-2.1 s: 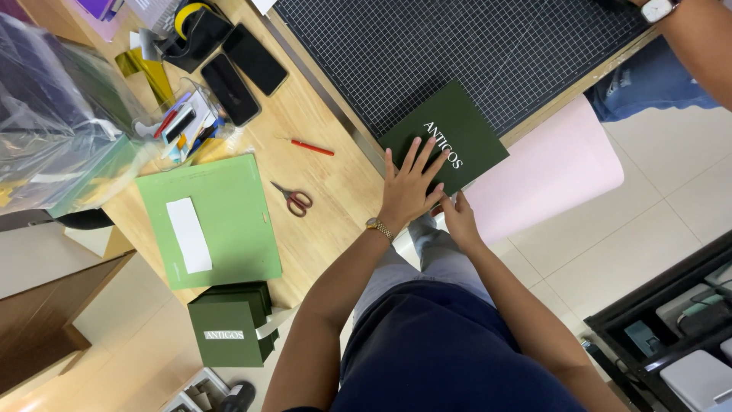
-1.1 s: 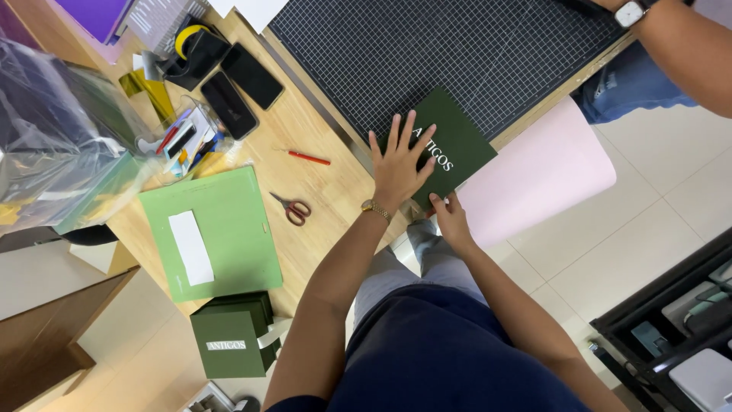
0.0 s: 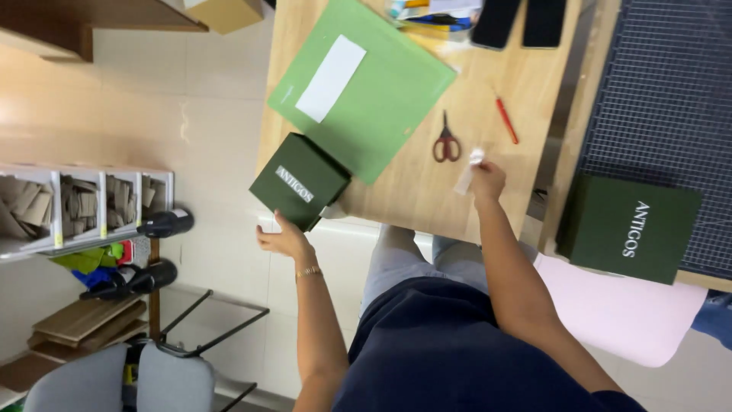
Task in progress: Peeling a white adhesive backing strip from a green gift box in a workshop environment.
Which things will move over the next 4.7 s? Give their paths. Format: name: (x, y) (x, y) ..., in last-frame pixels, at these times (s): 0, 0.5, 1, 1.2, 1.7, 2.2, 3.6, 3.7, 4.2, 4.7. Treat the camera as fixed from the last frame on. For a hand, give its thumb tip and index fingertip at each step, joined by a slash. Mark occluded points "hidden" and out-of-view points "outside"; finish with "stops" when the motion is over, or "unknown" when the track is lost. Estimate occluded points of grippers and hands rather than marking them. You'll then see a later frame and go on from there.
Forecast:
green ANTIGOS gift box with white ribbon: (297, 182) (295, 191) (291, 196) (311, 180) (480, 137) (555, 213) (582, 205) (580, 204) (582, 201) (574, 200)
white adhesive logo backing strip: (294, 183) (292, 191) (291, 194) (313, 182) (468, 156) (541, 225) (571, 245) stops
left hand: (282, 206)/(261, 219) (276, 190)/(266, 202) (254, 196)/(249, 199) (260, 177)/(238, 156) (382, 196)/(386, 148) (457, 250)/(506, 121) (537, 289)/(537, 153) (537, 287)/(536, 150) (534, 284)/(535, 147) (532, 281)/(536, 147)
right hand: (470, 167)/(472, 163) (473, 167)/(480, 164) (489, 183)/(497, 172) (487, 158)/(497, 141) (551, 236)/(654, 163) (667, 281)/outside (579, 272)/(572, 268) (579, 272)/(569, 268) (580, 272)/(577, 266) (583, 274)/(576, 264)

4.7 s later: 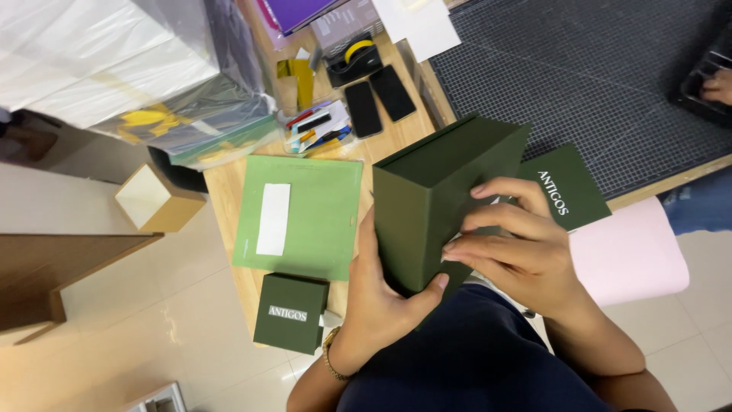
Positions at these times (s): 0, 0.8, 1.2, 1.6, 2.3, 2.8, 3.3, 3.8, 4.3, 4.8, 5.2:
green ANTIGOS gift box with white ribbon: (446, 208) (442, 214) (440, 213) (448, 216) (451, 216) (446, 220) (446, 221) (437, 219) (446, 220) (435, 201) (442, 194)
white adhesive logo backing strip: (465, 235) (473, 233) (473, 235) (478, 239) hidden hidden hidden hidden (463, 241) (459, 214) (471, 211)
left hand: (443, 276)/(386, 196) (438, 277)/(388, 199) (436, 278)/(392, 202) (442, 279)/(397, 200) (447, 284)/(389, 208) (445, 288)/(385, 212) (443, 288)/(383, 212) (440, 283)/(383, 208) (437, 276)/(380, 201) (424, 266)/(374, 207) (440, 263)/(387, 202)
right hand: (456, 252)/(447, 248) (458, 255)/(444, 253) (454, 257)/(442, 253) (459, 260)/(450, 257) (454, 263)/(455, 254) (451, 262)/(447, 260) (448, 269)/(449, 258) (450, 267)/(447, 253) (471, 251)/(480, 241) (506, 195)/(514, 174) (515, 189)/(518, 174)

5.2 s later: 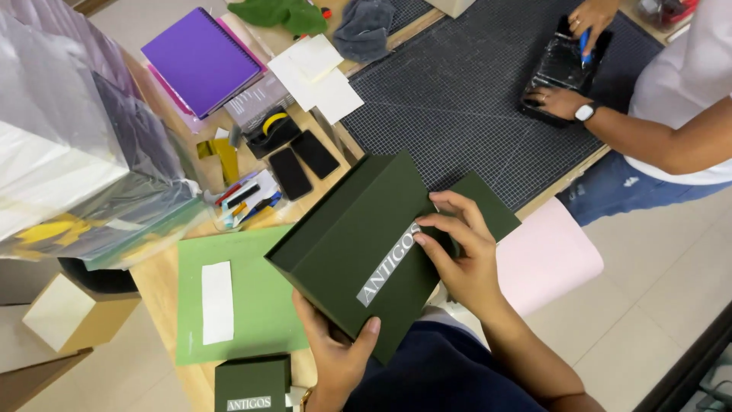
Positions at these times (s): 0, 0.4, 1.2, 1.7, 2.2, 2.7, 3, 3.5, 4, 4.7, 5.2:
green ANTIGOS gift box with white ribbon: (360, 254) (361, 251) (316, 403) outside outside outside outside outside outside outside outside
white adhesive logo backing strip: (389, 263) (386, 264) (314, 409) outside outside outside outside outside outside stops
left hand: (373, 319)/(315, 272) (384, 328)/(316, 291) (285, 384)/(257, 370) outside outside/(208, 381) (286, 402)/(280, 367) (294, 393)/(288, 359) (292, 395)/(286, 359) (302, 390)/(292, 359) stops
right hand: (419, 236)/(418, 223) (420, 228)/(426, 192) (310, 311)/(305, 304) (245, 322)/(236, 314) (285, 394)/(278, 387) (340, 384)/(337, 381) (352, 378)/(349, 373) (348, 376)/(342, 372) (351, 374)/(347, 371) stops

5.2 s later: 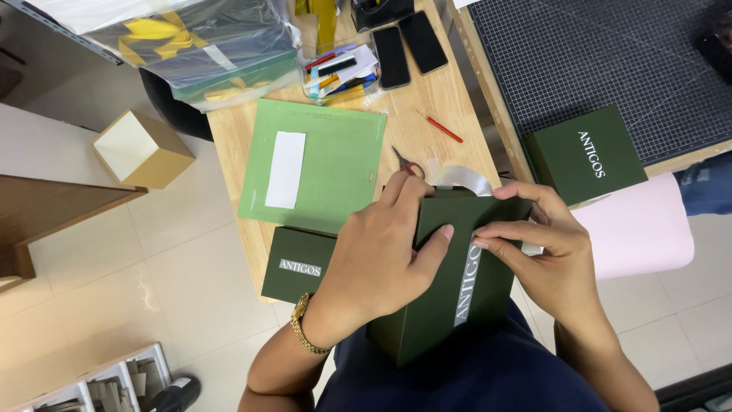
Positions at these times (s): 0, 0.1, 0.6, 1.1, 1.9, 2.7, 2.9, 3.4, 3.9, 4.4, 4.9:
green ANTIGOS gift box with white ribbon: (451, 276) (450, 276) (459, 273) (547, 247) (688, 220) (706, 208) (706, 211) (702, 214) (722, 201) (721, 196) (706, 208)
white adhesive logo backing strip: (468, 282) (467, 281) (476, 280) (565, 251) (711, 226) outside outside (710, 228) (703, 222) (707, 217) (687, 232)
left hand: (449, 228)/(430, 201) (449, 229)/(430, 201) (463, 225)/(444, 200) (548, 192)/(527, 171) (703, 166)/(666, 146) outside/(705, 139) outside/(710, 139) outside/(706, 140) outside/(706, 131) outside/(715, 129) (724, 162)/(689, 140)
right hand: (479, 238)/(478, 231) (479, 238)/(477, 232) (488, 239)/(489, 229) (570, 210)/(567, 205) (701, 186)/(701, 181) (718, 183)/(726, 176) (726, 179)/(728, 179) outside/(731, 178) (731, 169)/(725, 174) outside (722, 190)/(708, 193)

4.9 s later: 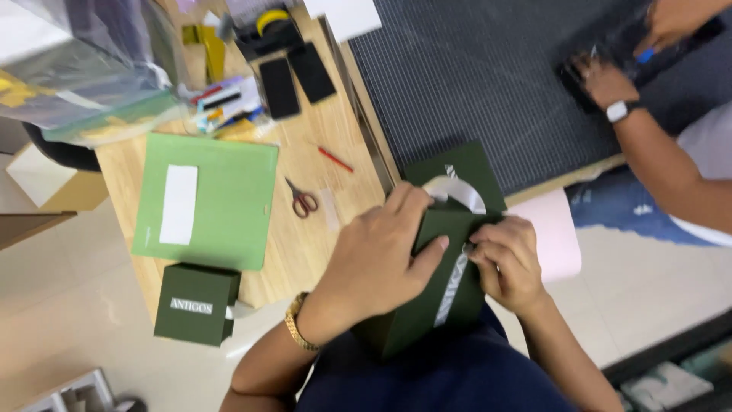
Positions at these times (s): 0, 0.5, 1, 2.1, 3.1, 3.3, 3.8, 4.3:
green ANTIGOS gift box with white ribbon: (429, 280) (439, 279) (443, 272) (439, 255) (385, 253) (357, 256) (319, 261) (310, 259)
white adhesive logo backing strip: (452, 287) (454, 285) (453, 285) (448, 283) (403, 279) (378, 281) (342, 288) (334, 288)
left hand: (444, 236)/(424, 213) (434, 233)/(423, 202) (442, 241)/(426, 209) (435, 238)/(422, 207) (375, 228)/(367, 201) (346, 229)/(341, 204) (302, 235)/(304, 207) (287, 232)/(291, 205)
right hand: (478, 249)/(474, 248) (478, 252)/(464, 246) (476, 246)/(493, 266) (465, 266)/(491, 289) (421, 255)/(441, 251) (394, 259)/(415, 261) (360, 267)/(374, 278) (347, 281)/(362, 288)

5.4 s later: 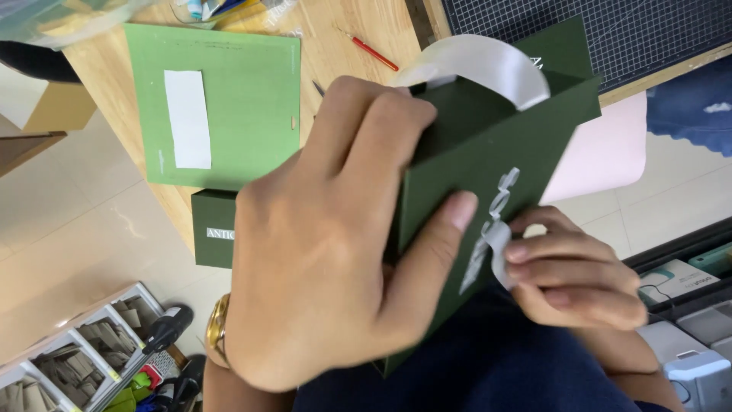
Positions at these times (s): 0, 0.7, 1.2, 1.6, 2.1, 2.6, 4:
green ANTIGOS gift box with white ribbon: (475, 212) (467, 239) (439, 258) (440, 254) (455, 242) (451, 240) (437, 261)
white adhesive logo backing strip: (492, 252) (490, 289) (468, 303) (474, 314) (484, 330) (480, 326) (473, 276)
left hand: (455, 188)/(425, 120) (417, 199)/(396, 119) (377, 201)/(366, 151) (385, 231)/(375, 164) (427, 293)/(404, 204) (413, 286)/(395, 201) (398, 210)/(385, 159)
right hand: (504, 284)/(552, 294) (538, 334)/(560, 353) (508, 358)/(522, 377) (508, 361)/(528, 390) (523, 353)/(559, 399) (507, 355)/(550, 387) (472, 274)/(480, 249)

